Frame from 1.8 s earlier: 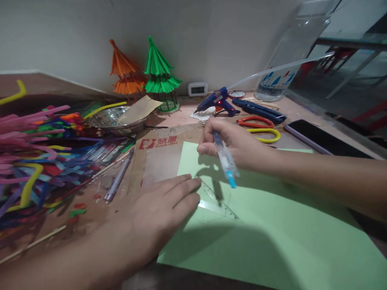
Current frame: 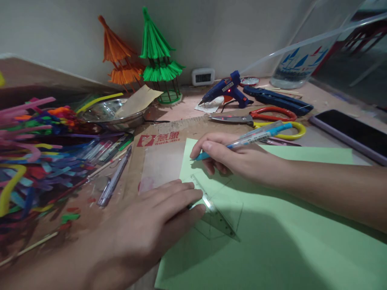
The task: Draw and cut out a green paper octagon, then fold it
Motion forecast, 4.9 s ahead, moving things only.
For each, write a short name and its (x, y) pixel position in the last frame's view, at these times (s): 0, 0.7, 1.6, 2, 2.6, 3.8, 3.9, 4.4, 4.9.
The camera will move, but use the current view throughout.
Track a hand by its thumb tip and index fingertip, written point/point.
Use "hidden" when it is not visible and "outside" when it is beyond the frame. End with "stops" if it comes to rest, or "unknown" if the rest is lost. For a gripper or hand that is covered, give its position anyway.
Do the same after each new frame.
left hand: (201, 214)/(207, 205) (195, 215)/(204, 199) (195, 214)/(204, 200) (194, 214)/(202, 199) (197, 213)/(203, 200) (194, 215)/(202, 199) stops
right hand: (198, 143)/(193, 159) (198, 146)/(194, 160) (197, 147)/(193, 162) (197, 147)/(196, 163) (196, 148)/(196, 162) (195, 150)/(194, 163) (196, 150)/(194, 163) (194, 150)/(193, 163) (201, 156)/(193, 159)

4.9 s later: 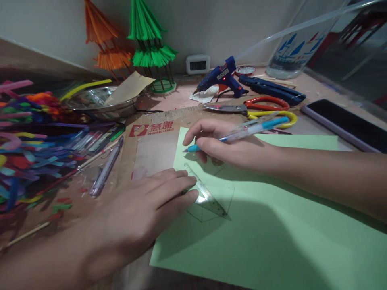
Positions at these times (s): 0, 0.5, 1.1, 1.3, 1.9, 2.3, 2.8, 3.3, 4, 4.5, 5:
left hand: (189, 199)/(197, 184) (189, 199)/(196, 187) (196, 199)/(199, 195) (197, 196)/(199, 195) (194, 196)/(197, 196) (193, 198)/(196, 194) (195, 198)/(198, 196) (194, 197)/(200, 192) (193, 198)/(198, 194) (195, 192)/(195, 202) (171, 201)/(195, 197)
right hand: (194, 144)/(186, 146) (186, 155)/(205, 155) (185, 153)/(202, 156) stops

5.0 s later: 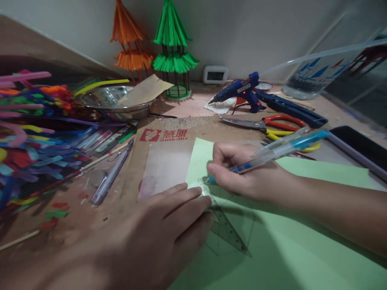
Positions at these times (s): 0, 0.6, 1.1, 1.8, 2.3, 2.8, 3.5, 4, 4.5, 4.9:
blue and clear pen: (263, 160) (261, 158) (257, 152) (274, 156) (293, 164) (241, 157) (268, 144) (266, 147) (267, 149) (271, 149)
clear triangular ruler: (221, 224) (221, 224) (222, 225) (212, 225) (213, 226) (212, 230) (209, 210) stops
light green paper sheet: (278, 231) (278, 231) (278, 231) (278, 231) (283, 245) (258, 201) stops
left hand: (185, 225)/(207, 220) (201, 221)/(209, 223) (220, 219)/(210, 230) (205, 231)/(201, 210) (207, 237)/(197, 218) (209, 237)/(196, 221) (199, 205)/(205, 193) (198, 205)/(196, 200) stops
right hand: (206, 168)/(224, 175) (207, 167)/(224, 174) (206, 161)/(225, 168) (240, 154)/(242, 145) (254, 155)/(254, 150) (229, 139)/(220, 140) (221, 132)/(210, 147) (218, 137)/(213, 148) (215, 140)/(212, 148) (217, 142)/(211, 148)

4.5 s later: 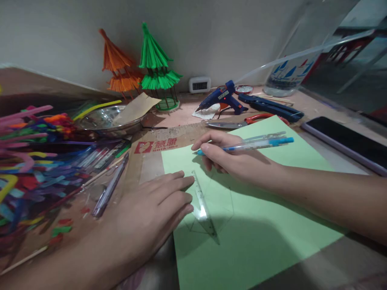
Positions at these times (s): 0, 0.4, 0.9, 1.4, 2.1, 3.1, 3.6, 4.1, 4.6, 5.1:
right hand: (197, 145)/(197, 152) (199, 146)/(196, 152) (197, 148)/(196, 153) (197, 149)/(195, 153) (197, 149)/(195, 155) (196, 150)/(195, 155) (194, 164)/(210, 163) (196, 163)/(210, 166) stops

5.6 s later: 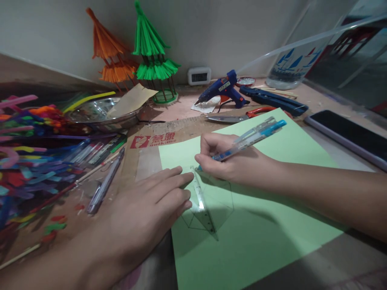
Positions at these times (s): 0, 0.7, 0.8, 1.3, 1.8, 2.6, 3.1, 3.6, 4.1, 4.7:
blue and clear pen: (241, 147) (240, 136) (251, 132) (225, 151) (220, 152) (219, 151) (238, 130) (230, 137) (227, 139) (225, 139)
clear triangular ruler: (200, 207) (170, 181) (168, 180) (171, 183) stops
left hand: (186, 203)/(184, 199) (152, 165)/(163, 163) (148, 160)/(161, 160) (166, 171)/(172, 167) stops
right hand: (195, 159)/(209, 163) (197, 142)/(208, 150) (196, 140)/(205, 147) (171, 163)/(187, 157) (180, 168)/(193, 168) (179, 168)/(192, 168) (180, 146)/(199, 155) (189, 157)/(205, 157) stops

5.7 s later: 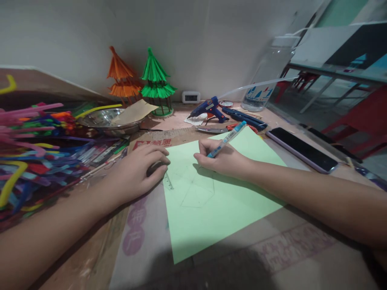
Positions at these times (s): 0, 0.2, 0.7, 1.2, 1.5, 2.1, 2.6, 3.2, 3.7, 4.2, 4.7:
blue and clear pen: (223, 143) (223, 144) (224, 141) (240, 147) (239, 149) (238, 150) (237, 151) (245, 150) (244, 161) (242, 159) (203, 131)
right hand: (194, 157)/(208, 159) (194, 157)/(207, 159) (195, 154)/(209, 157) (207, 164)/(222, 165) (206, 166)/(220, 167) (205, 166)/(220, 167) (206, 167)/(221, 168) (208, 169)/(225, 170) (205, 182)/(222, 182) (203, 180)/(220, 181) (183, 148)/(187, 148)

